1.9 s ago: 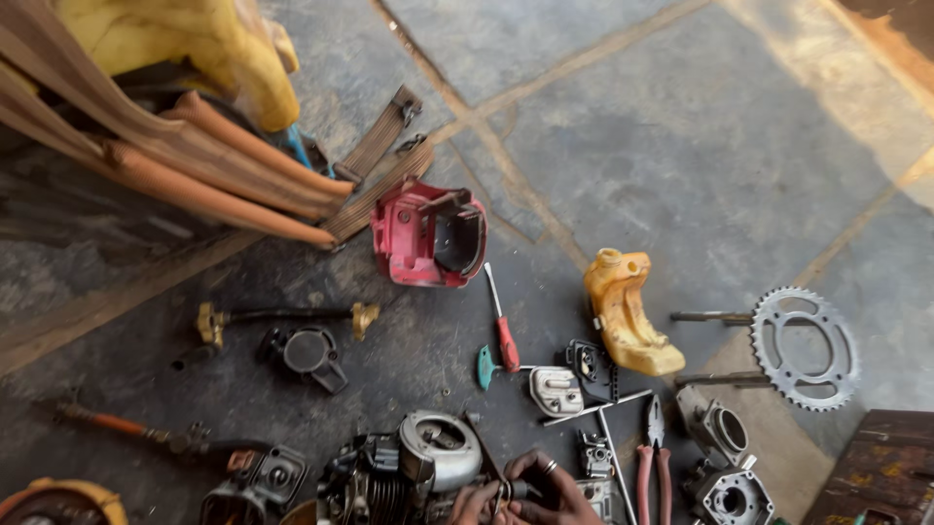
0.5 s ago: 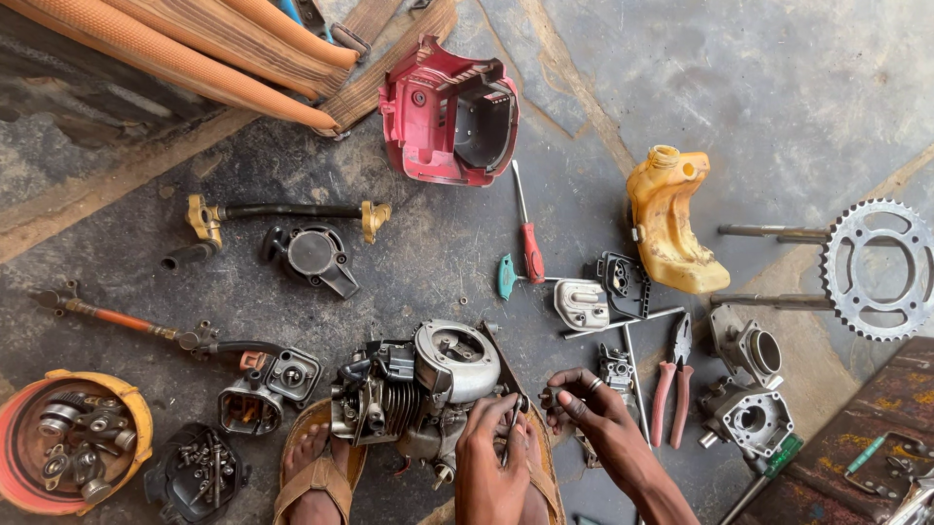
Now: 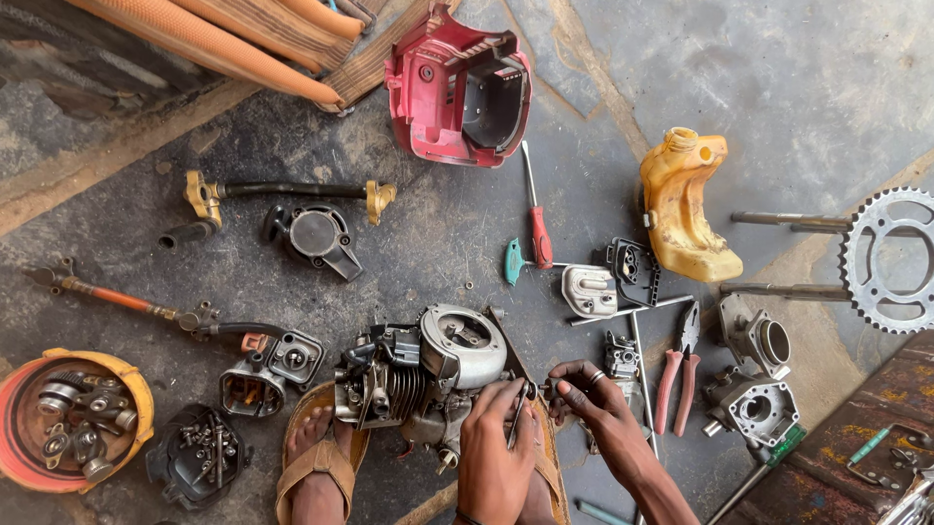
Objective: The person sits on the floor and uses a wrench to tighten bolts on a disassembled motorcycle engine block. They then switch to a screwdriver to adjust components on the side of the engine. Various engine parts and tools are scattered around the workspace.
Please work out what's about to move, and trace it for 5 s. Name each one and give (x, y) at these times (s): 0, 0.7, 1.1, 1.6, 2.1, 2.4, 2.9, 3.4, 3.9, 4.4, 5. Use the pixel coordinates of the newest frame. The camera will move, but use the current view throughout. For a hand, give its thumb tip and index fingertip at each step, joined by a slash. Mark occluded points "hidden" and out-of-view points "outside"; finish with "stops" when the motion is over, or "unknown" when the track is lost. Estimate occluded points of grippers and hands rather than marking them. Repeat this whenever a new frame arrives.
small steel wrench: (517, 414) (531, 395) (553, 449) (502, 417) (497, 402) (493, 393) (487, 402) (489, 403) (483, 416) (475, 412) (466, 409)
black rubber mount with stud: (552, 389) (559, 392) (572, 390) hidden hidden hidden hidden hidden hidden hidden hidden
boxy grey metal muffler: (598, 416) (598, 416) (598, 416) (598, 416) (597, 408) (602, 409) (630, 422) (625, 387) (670, 407) (644, 407) (644, 407)
small engine block with bracket: (425, 379) (425, 379) (425, 379) (425, 379) (422, 364) (389, 385) (418, 385) (425, 381) (428, 388) (412, 395) (412, 395)
left hand: (524, 408)/(515, 381) (531, 406)/(522, 385) (559, 444)/(554, 424) (524, 412)/(521, 399) (511, 390)/(498, 371) (509, 390)/(494, 379) (502, 392)/(492, 381) (507, 394)/(494, 382) (506, 398)/(499, 384) (567, 458)/(558, 438) (495, 419)/(489, 408)
right hand: (559, 384)/(550, 379) (564, 387)/(558, 383) (574, 389)/(570, 384) (607, 383)/(600, 397) (603, 448)/(620, 433) (618, 439)/(633, 427) (627, 474)/(632, 459) (608, 412)/(616, 390) (616, 399)/(625, 383) (593, 437)/(590, 430) (568, 441)/(544, 397)

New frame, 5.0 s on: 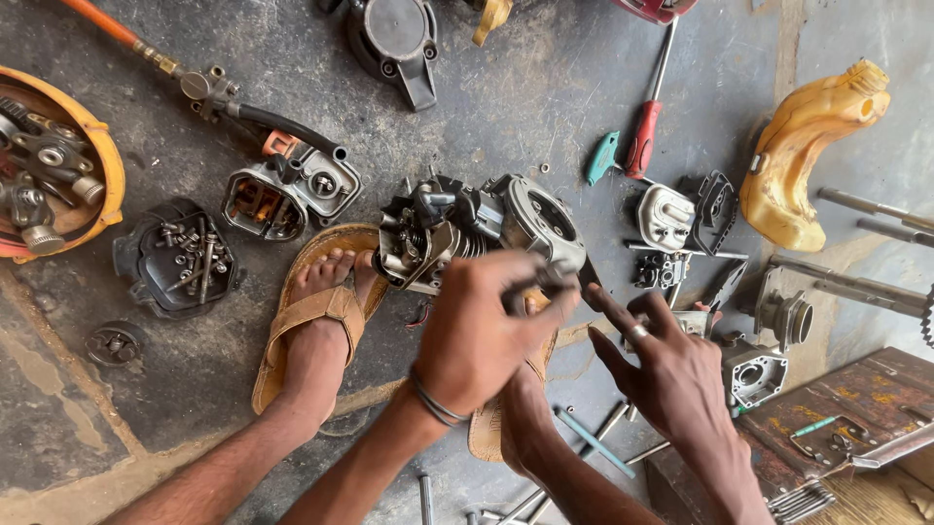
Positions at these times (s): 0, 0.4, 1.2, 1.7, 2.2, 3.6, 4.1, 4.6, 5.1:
small steel wrench: (537, 280) (507, 250) (305, 293) (102, 395) hidden (582, 410) (607, 409) stops
black rubber mount with stud: hidden hidden hidden hidden hidden (644, 409) (662, 388) (667, 397) (680, 411)
left hand: (572, 302)/(565, 287) (563, 258)/(559, 247) (345, 262)/(341, 237) (166, 348)/(184, 314) unknown
right hand: (604, 344)/(595, 294) (621, 344)/(628, 312) (642, 346)/(635, 316) (775, 413)/(664, 372) (600, 452)/(563, 432) (652, 427)/(647, 391) (668, 405)/(667, 375) (668, 419)/(676, 389) (682, 429)/(690, 398)

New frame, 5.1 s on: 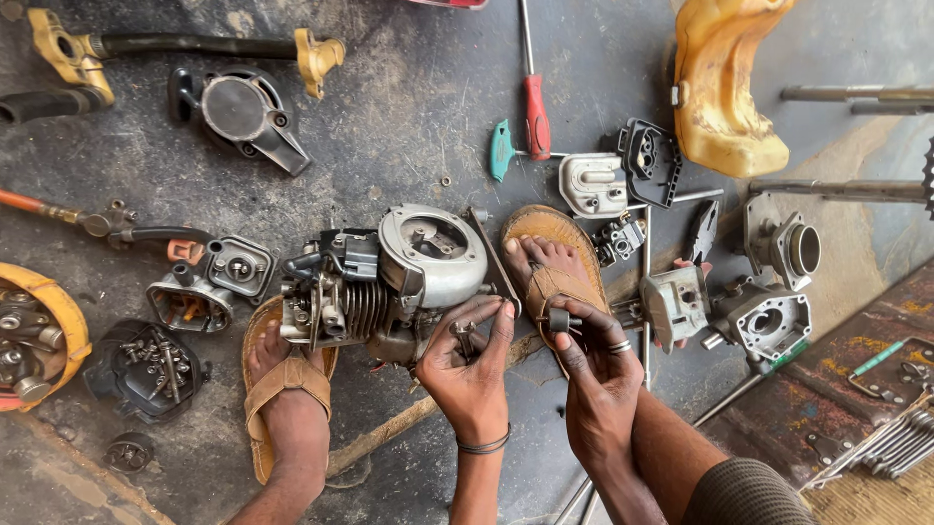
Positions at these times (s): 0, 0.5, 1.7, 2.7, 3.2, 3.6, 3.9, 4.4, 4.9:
black rubber mount with stud: (559, 321) (559, 307) (534, 310) stops
right hand: (560, 337)/(569, 306) (563, 324)/(569, 296) (534, 327)/(541, 298) (537, 323)/(537, 304) (539, 322)/(536, 304) (534, 322)/(536, 304) (531, 323)/(537, 300) (528, 332)/(538, 307) (526, 333)/(540, 308)

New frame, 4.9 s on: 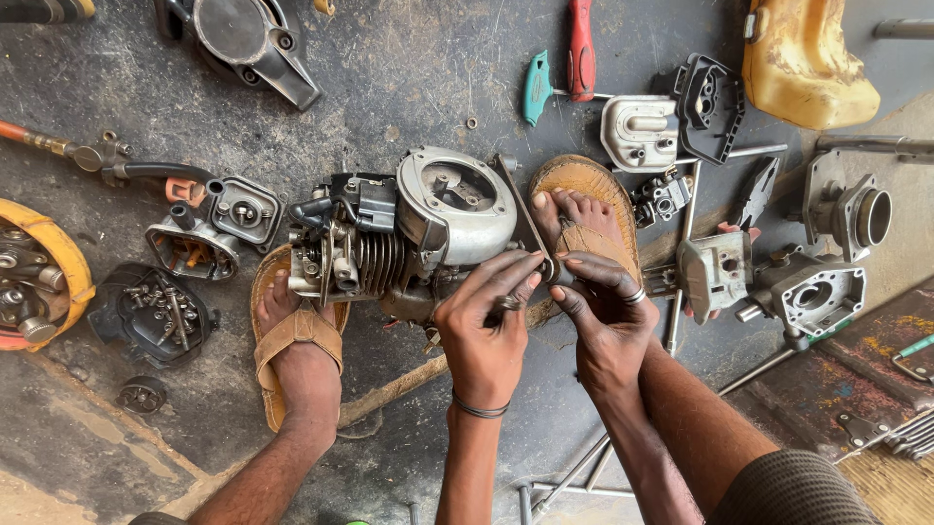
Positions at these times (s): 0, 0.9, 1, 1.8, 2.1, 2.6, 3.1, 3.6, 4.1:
small steel wrench: (501, 306) (503, 300) (494, 301) (496, 293) (503, 294) (507, 293) (501, 296) (499, 291) (507, 285)

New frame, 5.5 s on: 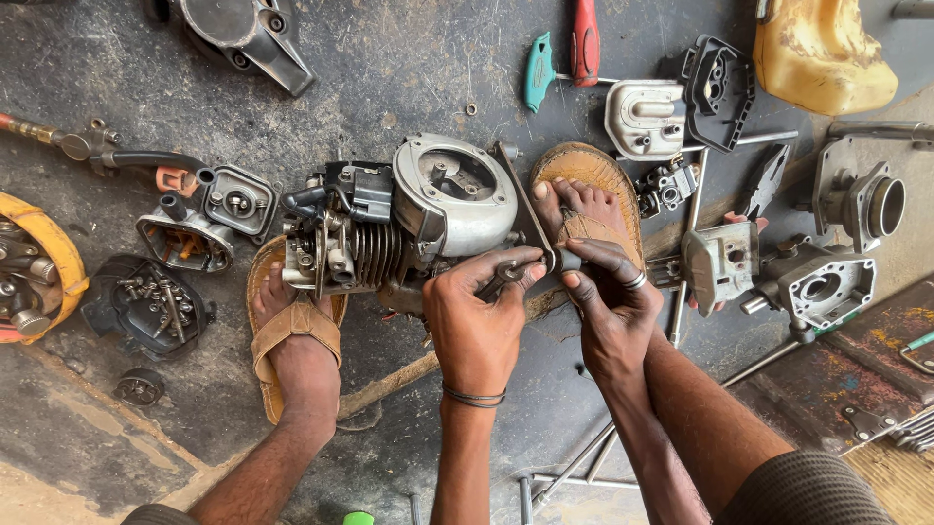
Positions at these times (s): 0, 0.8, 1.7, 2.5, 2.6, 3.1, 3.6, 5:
right hand: (563, 275)/(573, 247) (587, 261)/(574, 244) (596, 243)/(569, 277) (573, 277)/(569, 257) (580, 256)/(567, 263) (573, 267)/(570, 251) (589, 230)/(564, 251) (567, 238)/(557, 204)

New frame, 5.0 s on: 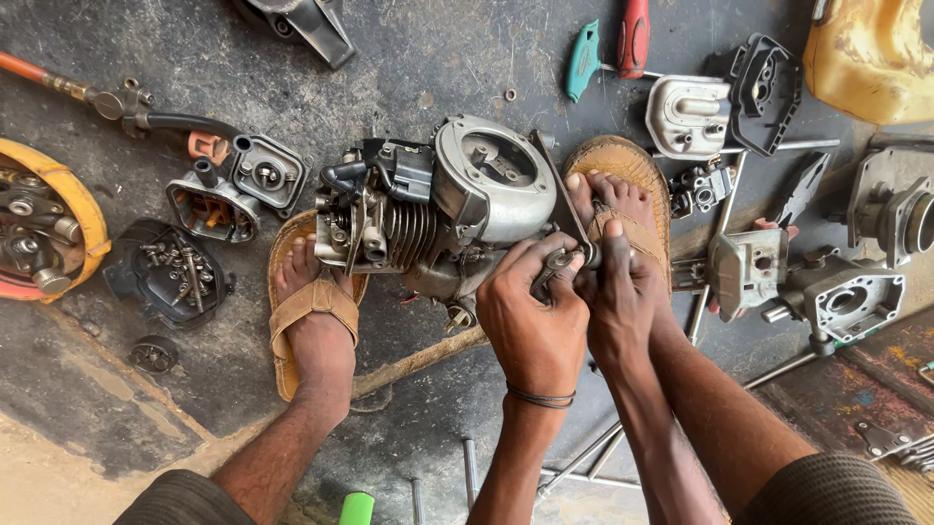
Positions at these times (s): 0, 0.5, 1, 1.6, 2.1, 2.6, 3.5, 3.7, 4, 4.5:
small steel wrench: (549, 270) (547, 270) (548, 270) (542, 266) (561, 267) (559, 260) (548, 296) (546, 303) (554, 301) (563, 296)
left hand: (567, 262)/(565, 239) (566, 256)/(563, 242) (566, 254)/(561, 245) (543, 280)/(553, 247) (546, 302)/(542, 263) (546, 304)/(549, 258) (564, 287)/(566, 248) (565, 293)/(570, 257) stops
right hand: (600, 229)/(586, 193) (604, 259)/(592, 254) (612, 239)/(585, 251) (572, 275)/(563, 253) (581, 240)/(566, 171) (650, 282)/(661, 239) (593, 275)/(596, 241) stops

